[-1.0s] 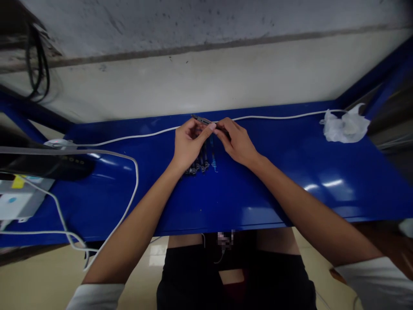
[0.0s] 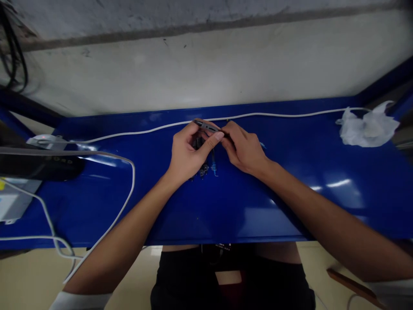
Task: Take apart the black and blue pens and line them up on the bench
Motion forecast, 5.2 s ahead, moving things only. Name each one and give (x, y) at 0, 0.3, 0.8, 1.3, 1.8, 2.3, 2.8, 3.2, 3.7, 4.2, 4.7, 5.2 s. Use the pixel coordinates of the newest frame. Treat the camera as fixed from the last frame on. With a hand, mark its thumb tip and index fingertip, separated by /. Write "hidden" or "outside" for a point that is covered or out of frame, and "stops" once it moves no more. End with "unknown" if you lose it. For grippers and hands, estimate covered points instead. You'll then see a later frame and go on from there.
right hand: (219, 139)/(217, 137) (219, 140)/(219, 130) (221, 139)/(218, 129) (220, 139)/(217, 131) (221, 138)/(217, 133) (221, 139)/(217, 131) (221, 139)/(217, 133) (222, 138)/(217, 133) (220, 138)/(218, 132) (221, 139)/(217, 138) (220, 138)/(218, 138) (221, 140)/(222, 145)

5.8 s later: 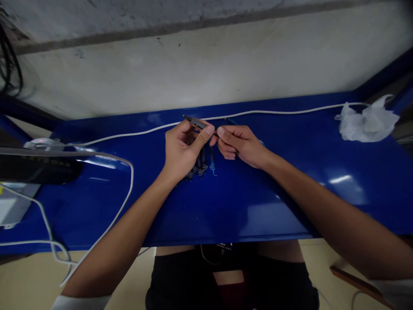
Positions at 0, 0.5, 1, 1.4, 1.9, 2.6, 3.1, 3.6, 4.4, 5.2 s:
black pen with grey grip: (207, 128) (207, 127) (204, 124) (206, 126) (235, 131) (255, 134) (256, 105) (237, 123) (230, 132) (233, 130)
black pen with grey grip: hidden hidden hidden hidden (175, 161) (175, 161) (175, 161) (173, 160) (174, 146) (182, 146)
left hand: (217, 128)/(212, 129) (215, 128)/(211, 126) (211, 124)/(208, 122) (212, 124)/(209, 123) (191, 111)/(197, 122) (187, 137)/(181, 138) (177, 143)/(183, 137) (175, 143)/(177, 136) (165, 103)/(167, 105) (185, 105)/(187, 117)
right hand: (220, 129)/(215, 146) (219, 130)/(216, 141) (221, 124)/(225, 133) (221, 121)/(223, 139) (251, 87)/(245, 115) (271, 88)/(268, 121) (278, 82)/(259, 108) (226, 128)/(226, 122) (218, 142)/(222, 132) (217, 152)/(227, 133)

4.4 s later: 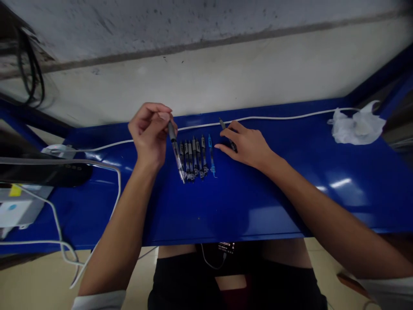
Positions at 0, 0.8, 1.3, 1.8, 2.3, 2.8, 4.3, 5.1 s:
black pen with grey grip: (176, 150) (184, 149) (184, 149) (184, 150) (188, 150) (188, 149) (210, 138) (213, 136)
blue pen: (236, 131) (236, 131) (236, 131) (232, 149) (241, 154) (238, 160) (239, 173) (239, 173)
left hand: (168, 111)/(170, 113) (186, 114)/(188, 123) (187, 116)/(188, 123) (188, 117)/(188, 124) (191, 118)/(192, 124) (191, 118)/(193, 124) (201, 124)/(205, 118) (212, 131)/(211, 125)
right hand: (217, 146)/(221, 136) (216, 154)/(225, 137) (222, 152)/(223, 142) (223, 147)/(227, 143) (227, 138)/(234, 140) (226, 142)/(236, 142) (212, 141)/(209, 153) (214, 142)/(216, 152)

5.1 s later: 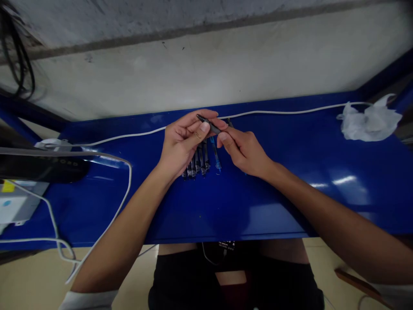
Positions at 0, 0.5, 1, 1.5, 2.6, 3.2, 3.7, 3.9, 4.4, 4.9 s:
black pen with grey grip: (217, 130) (217, 130) (217, 132) (217, 134) (217, 133) (212, 133) (210, 134) (202, 131) (198, 128) (197, 128)
left hand: (216, 124)/(215, 118) (224, 135)/(219, 120) (221, 131)/(216, 123) (221, 132)/(214, 122) (222, 134)/(212, 125) (216, 125)/(206, 132) (203, 112)/(193, 143) (194, 106)/(184, 138) (171, 99)/(167, 133) (186, 105)/(174, 136)
right hand: (218, 137)/(219, 148) (220, 138)/(218, 143) (219, 139)/(223, 146) (217, 142)/(217, 142) (219, 140)/(215, 135) (218, 140)/(216, 140) (217, 143)/(212, 138) (220, 141)/(215, 139) stops

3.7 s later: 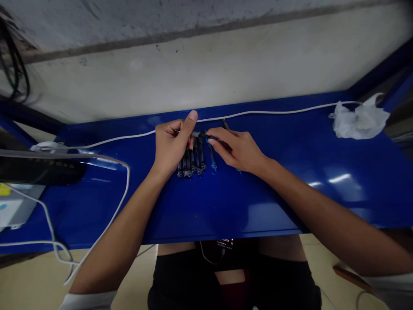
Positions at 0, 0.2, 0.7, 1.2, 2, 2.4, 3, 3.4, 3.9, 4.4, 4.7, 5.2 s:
black pen with grey grip: (205, 135) (197, 132) (193, 129) (192, 129) (203, 132) (206, 134) (194, 129) (196, 126) (194, 125) (197, 131) (201, 134) (203, 140)
left hand: (197, 113)/(189, 144) (188, 107)/(179, 139) (165, 101)/(162, 135) (181, 107)/(170, 137) (202, 121)/(195, 126) (213, 139)/(206, 129) (191, 119)/(187, 114) (194, 125)/(193, 121) (189, 120)/(188, 119) (199, 130)/(198, 126) (204, 136)/(201, 131) (208, 142)/(204, 138)
right hand: (212, 143)/(207, 139) (214, 141)/(210, 139) (216, 141)/(213, 140) (216, 141)/(213, 140) (215, 141)/(212, 140) (214, 142)/(211, 141) (216, 140)/(213, 139) (217, 137)/(214, 137) (218, 136)/(215, 136) (216, 139)/(212, 138) (215, 141)/(211, 140) (213, 144)/(209, 142)

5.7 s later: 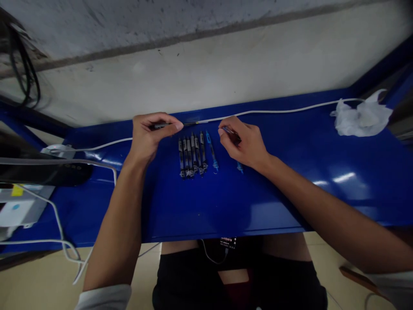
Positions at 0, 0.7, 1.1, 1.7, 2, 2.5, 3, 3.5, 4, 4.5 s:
black pen with grey grip: (176, 126) (196, 132) (200, 136) (206, 135) (206, 134) (207, 132) (205, 132) stops
left hand: (185, 126)/(181, 124) (196, 133)/(192, 132) (204, 138)/(199, 132) (216, 138)/(213, 132) (216, 137)/(214, 131) (217, 134)/(213, 129) (217, 133)/(213, 128) (215, 131)/(212, 128) stops
right hand: (220, 133)/(218, 132) (215, 136)/(216, 137) (213, 140)/(214, 140) (214, 142)/(217, 144) (213, 141)/(215, 144) (214, 140)/(216, 139) (214, 139)/(215, 139) (214, 138)/(215, 136) stops

